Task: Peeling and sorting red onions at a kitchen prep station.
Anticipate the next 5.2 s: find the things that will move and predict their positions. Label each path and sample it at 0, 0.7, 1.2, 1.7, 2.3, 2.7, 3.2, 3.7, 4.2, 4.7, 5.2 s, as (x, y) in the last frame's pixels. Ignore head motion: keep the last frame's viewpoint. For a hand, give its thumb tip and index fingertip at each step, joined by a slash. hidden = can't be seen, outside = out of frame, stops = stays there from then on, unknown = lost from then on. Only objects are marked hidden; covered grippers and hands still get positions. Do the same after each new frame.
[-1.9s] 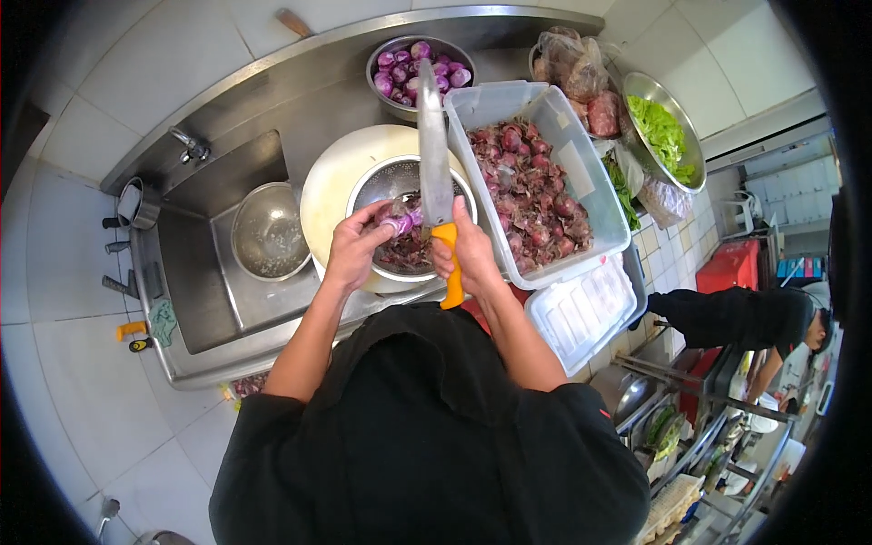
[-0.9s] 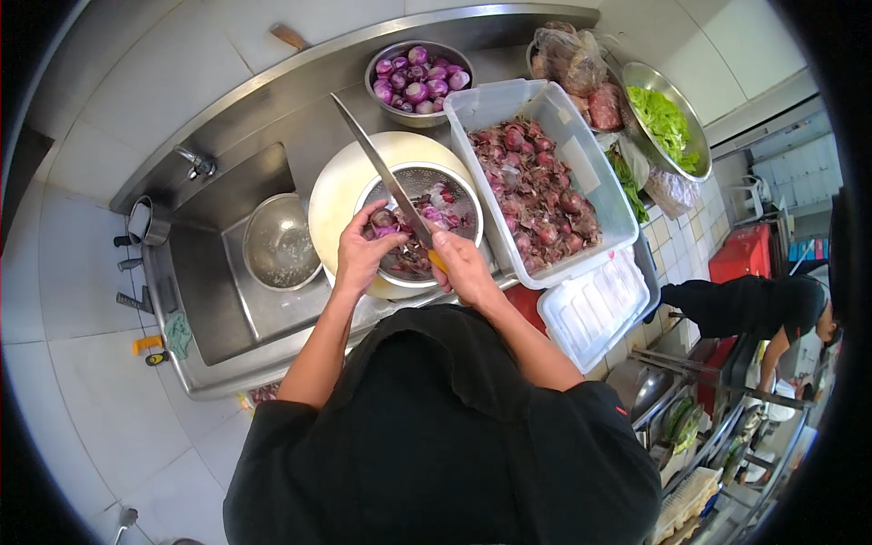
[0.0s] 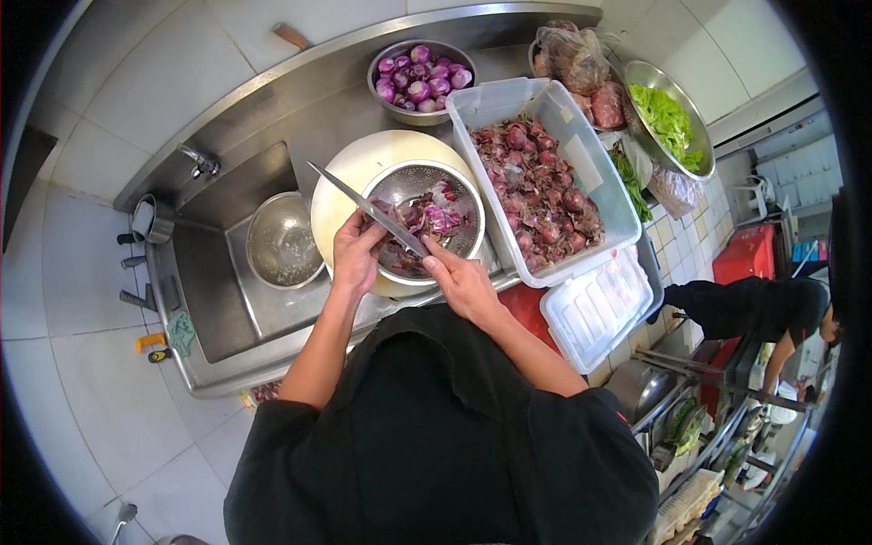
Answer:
large knife with orange handle: (388, 223) (411, 196) (373, 230) (376, 222) (382, 212) (410, 198) (425, 183) (389, 203) (429, 179) (377, 219) (404, 197)
red onion: (377, 215) (389, 231) (383, 249) (399, 251) (402, 249) (399, 241) (395, 234) (402, 236) (403, 243) (392, 243) (391, 242)
left hand: (384, 222)/(379, 199) (394, 236)/(398, 217) (387, 240)/(395, 231) (408, 256)/(403, 236) (413, 263)/(405, 231) (403, 254)/(402, 223) (403, 244)/(401, 215) (412, 245)/(406, 219) (405, 260)/(405, 220) (399, 241)/(400, 218) (403, 258)/(390, 216)
right hand: (428, 259)/(430, 235) (444, 229)/(437, 226) (425, 262)/(424, 236) (425, 257)/(422, 232) (431, 252)/(423, 237) (441, 234)/(431, 242) (453, 232)/(448, 222) (427, 250)/(423, 232) (453, 221)/(439, 230) (422, 253)/(419, 233) (440, 237)/(435, 235)

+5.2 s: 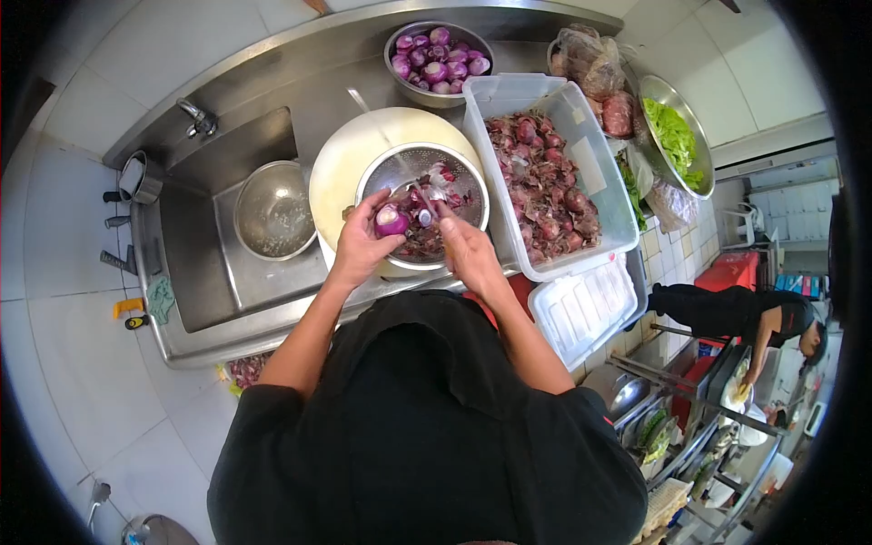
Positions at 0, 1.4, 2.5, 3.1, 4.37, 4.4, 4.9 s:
large knife with orange handle: (410, 174) (457, 231) (589, 232) (600, 243) (367, 193) (369, 189) (433, 185)
red onion: (391, 219) (393, 58) hidden hidden hidden hidden hidden
red onion: hidden hidden hidden (491, 170) (374, 220) (375, 217) (393, 212)
left hand: (403, 237)/(392, 193) (406, 55)/(405, 53) (525, 153)/(527, 139) (497, 176)/(498, 157) (389, 228)/(388, 204) (390, 227)/(389, 203) (381, 224)/(403, 194)
right hand: (445, 220)/(436, 217) (459, 251)/(460, 235) (568, 273)/(567, 255) (583, 286)/(587, 267) (401, 237)/(409, 213) (403, 234)/(409, 212) (464, 197)/(438, 242)

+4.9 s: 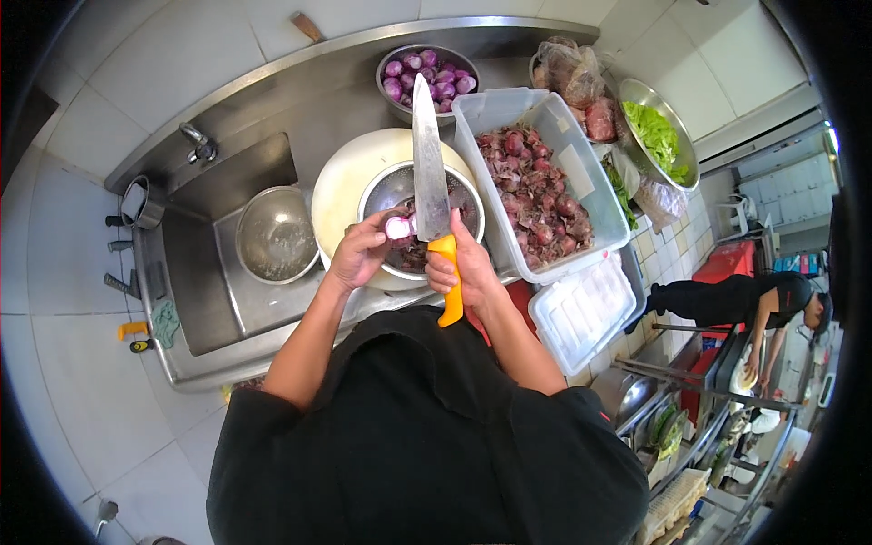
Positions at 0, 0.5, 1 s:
red onion: (396, 226) (393, 224) (379, 219)
left hand: (386, 237)/(404, 209) (410, 241)/(398, 204) (387, 225)/(381, 200)
right hand: (463, 209)/(441, 252) (472, 201)/(448, 232) (451, 222)/(438, 246)

